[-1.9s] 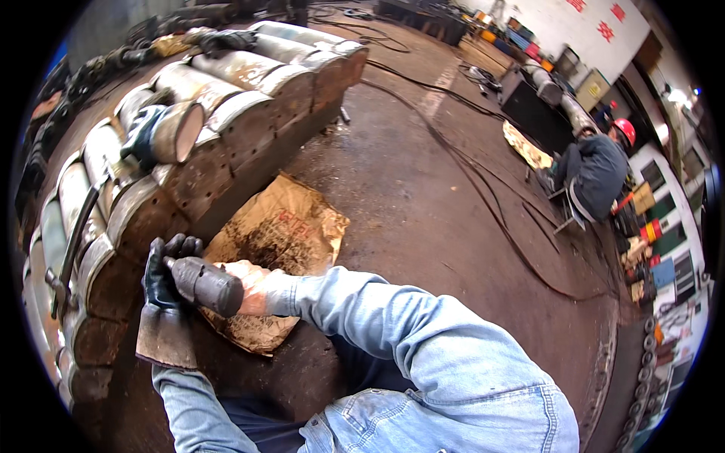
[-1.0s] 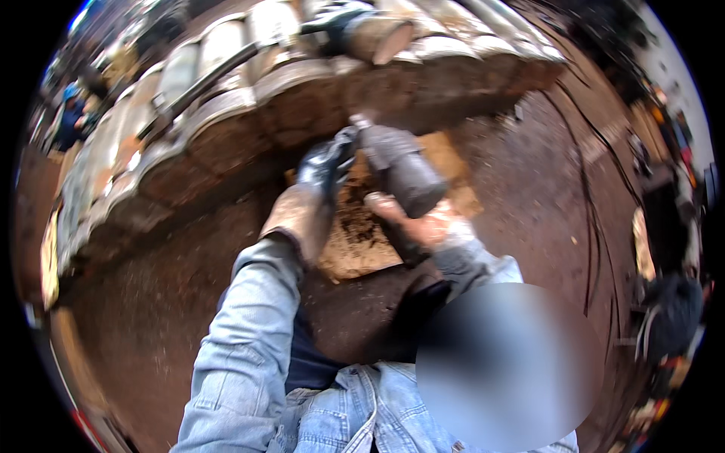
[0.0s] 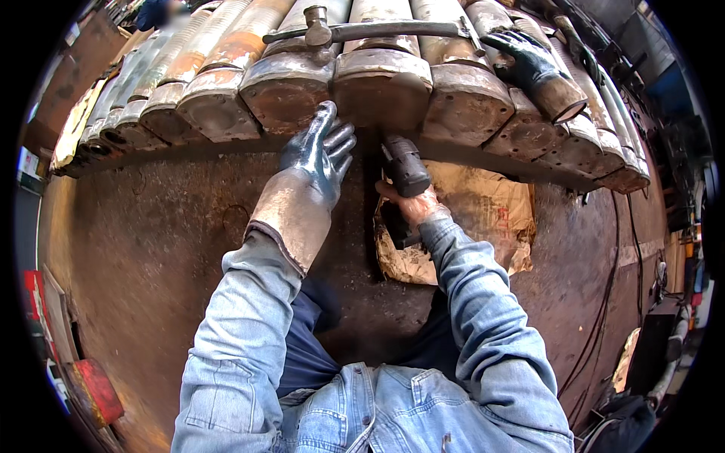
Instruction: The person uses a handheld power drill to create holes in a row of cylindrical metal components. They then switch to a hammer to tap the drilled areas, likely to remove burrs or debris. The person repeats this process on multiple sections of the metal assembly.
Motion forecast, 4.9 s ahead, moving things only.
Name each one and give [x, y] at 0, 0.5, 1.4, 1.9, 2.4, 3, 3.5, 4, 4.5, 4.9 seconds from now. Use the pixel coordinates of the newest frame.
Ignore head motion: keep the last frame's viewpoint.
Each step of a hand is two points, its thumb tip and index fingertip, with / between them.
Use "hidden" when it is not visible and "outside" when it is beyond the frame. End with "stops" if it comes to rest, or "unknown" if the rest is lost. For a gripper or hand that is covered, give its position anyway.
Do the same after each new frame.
cordless power drill: [404, 176] [391, 176] [383, 179] [387, 177] [388, 177] [393, 175] [398, 179] [406, 185] [466, 212] [507, 237]
left hand: [326, 104]/[339, 122] [318, 100]/[329, 115] [332, 102]/[335, 121] [344, 110]/[341, 127] [345, 112]/[339, 129] [347, 115]/[336, 129] [355, 121]/[349, 142] [382, 124]/[390, 138] [446, 137]/[457, 145] [489, 158]/[494, 162]
right hand: [373, 185]/[387, 150] [383, 178]/[380, 169] [383, 178]/[389, 174] [382, 201]/[399, 168] [390, 205]/[404, 169] [402, 191]/[410, 163] [412, 191]/[413, 167] [401, 196]/[402, 180] [434, 223]/[445, 175] [473, 253]/[493, 203]

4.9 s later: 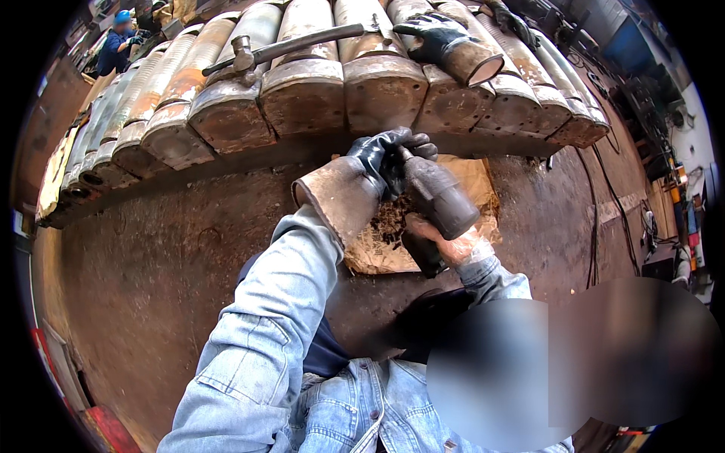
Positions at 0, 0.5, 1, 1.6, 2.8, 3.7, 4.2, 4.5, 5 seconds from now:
cordless power drill: [438, 202] [446, 184] [403, 158] [317, 160] [297, 169] [338, 178] [384, 182] [405, 181] [425, 182]
left hand: [408, 133]/[414, 136] [407, 135]/[406, 142] [344, 119]/[347, 139] [184, 118]/[212, 108] [195, 123]/[213, 124] [298, 119]/[322, 128] [343, 115]/[361, 123] [356, 113]/[378, 120] [360, 113]/[377, 120]
right hand: [409, 224]/[415, 171] [419, 207]/[428, 181] [372, 179]/[380, 147] [289, 184]/[304, 186] [300, 176]/[310, 166] [316, 188]/[313, 157] [361, 201]/[359, 158] [381, 205]/[380, 157] [397, 209]/[403, 152]

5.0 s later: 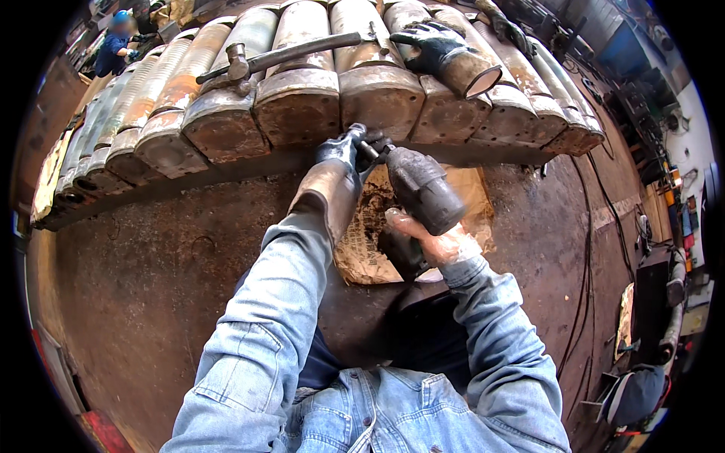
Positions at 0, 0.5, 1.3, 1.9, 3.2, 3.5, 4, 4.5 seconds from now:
cordless power drill: [423, 196] [417, 197] [415, 197] [375, 165] [292, 155] [292, 155] [304, 155] [326, 187]
left hand: [357, 123]/[374, 131] [367, 126]/[392, 127] [366, 129]/[374, 138] [308, 116]/[317, 130] [171, 135]/[206, 127] [192, 133]/[218, 135] [223, 130]/[245, 145] [288, 111]/[324, 129]
right hand: [394, 223]/[400, 166] [388, 224]/[395, 180] [384, 221]/[393, 163] [345, 193]/[347, 137] [299, 150]/[294, 146] [285, 169]/[295, 152] [288, 182]/[300, 151] [302, 211]/[290, 151]

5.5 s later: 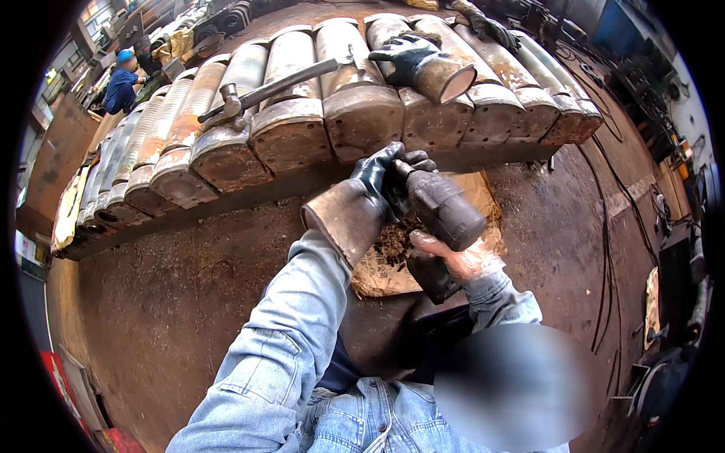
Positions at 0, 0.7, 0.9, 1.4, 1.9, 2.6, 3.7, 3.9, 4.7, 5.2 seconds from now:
cordless power drill: [443, 215] [463, 197] [457, 197] [419, 208] [398, 215] [434, 238] [333, 270] [325, 274] [361, 228] [349, 246]
small metal socket: hidden hidden hidden hidden hidden [297, 152] [253, 174] [254, 174] [259, 173] [271, 163]
left hand: [400, 146]/[415, 154] [425, 159]/[421, 169] [416, 158]/[415, 171] [387, 144]/[413, 166] [343, 135]/[368, 144] [284, 131]/[321, 134] [238, 155]/[272, 151] [241, 154]/[274, 153] [241, 155]/[278, 152] [249, 152]/[284, 152]
right hand: [415, 241]/[423, 200] [433, 214]/[442, 207] [429, 215]/[437, 205] [408, 234]/[414, 220] [395, 237]/[395, 190] [425, 251]/[421, 224] [334, 284]/[327, 264] [322, 289]/[320, 267] [355, 238]/[358, 229] [351, 242]/[345, 240]

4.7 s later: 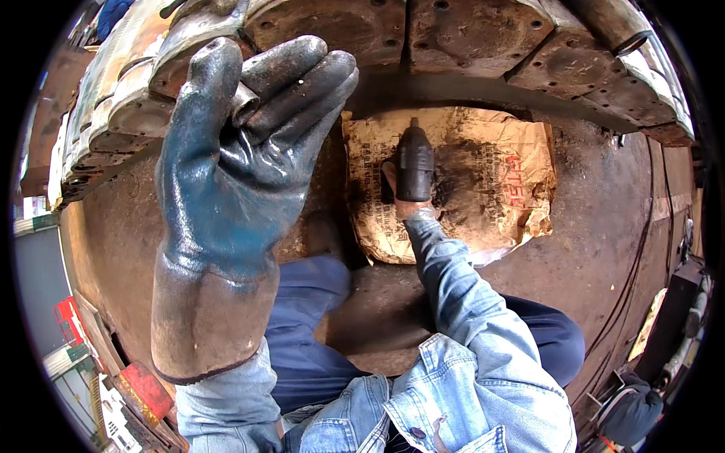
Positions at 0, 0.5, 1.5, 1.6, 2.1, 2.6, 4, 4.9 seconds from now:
cordless power drill: [413, 164] [393, 189] [394, 210] stops
small metal socket: [242, 102] [268, 78] [335, 30] [343, 33] hidden hidden hidden hidden
left hand: [198, 67]/[288, 49] [209, 60]/[302, 50] [276, 7]/[360, 23] [285, 8]/[366, 26] [296, 1]/[373, 20] outside/[528, 12] [464, 259]/[473, 234] [486, 250]/[489, 236]
right hand: [399, 169]/[403, 156] [393, 175]/[384, 168] [610, 49]/[613, 44] [604, 51]/[607, 48] outside unknown

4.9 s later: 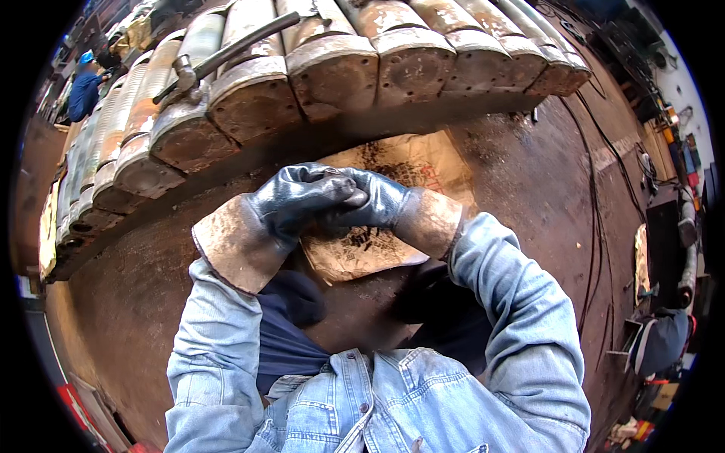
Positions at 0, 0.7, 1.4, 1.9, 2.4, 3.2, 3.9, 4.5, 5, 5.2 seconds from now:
ball-peen hammer: [224, 54] [224, 54] [237, 48] [207, 50] [469, 135] [461, 183] [444, 178] [442, 181] stops
left hand: [346, 186]/[354, 184] [269, 103]/[288, 108] [232, 106]/[249, 104] [237, 102]/[253, 104] [323, 101]/[347, 112] [434, 100]/[438, 106] [416, 64]/[406, 72] [419, 64]/[411, 72] [418, 57]/[415, 71] [418, 58]/[413, 68]
right hand: [328, 221]/[309, 187] [315, 32]/outside [248, 25]/[238, 16] [215, 32]/[212, 20] [432, 164]/[427, 156] [445, 215]/[442, 212] [423, 210]/[422, 210] [421, 214]/[419, 215] stops

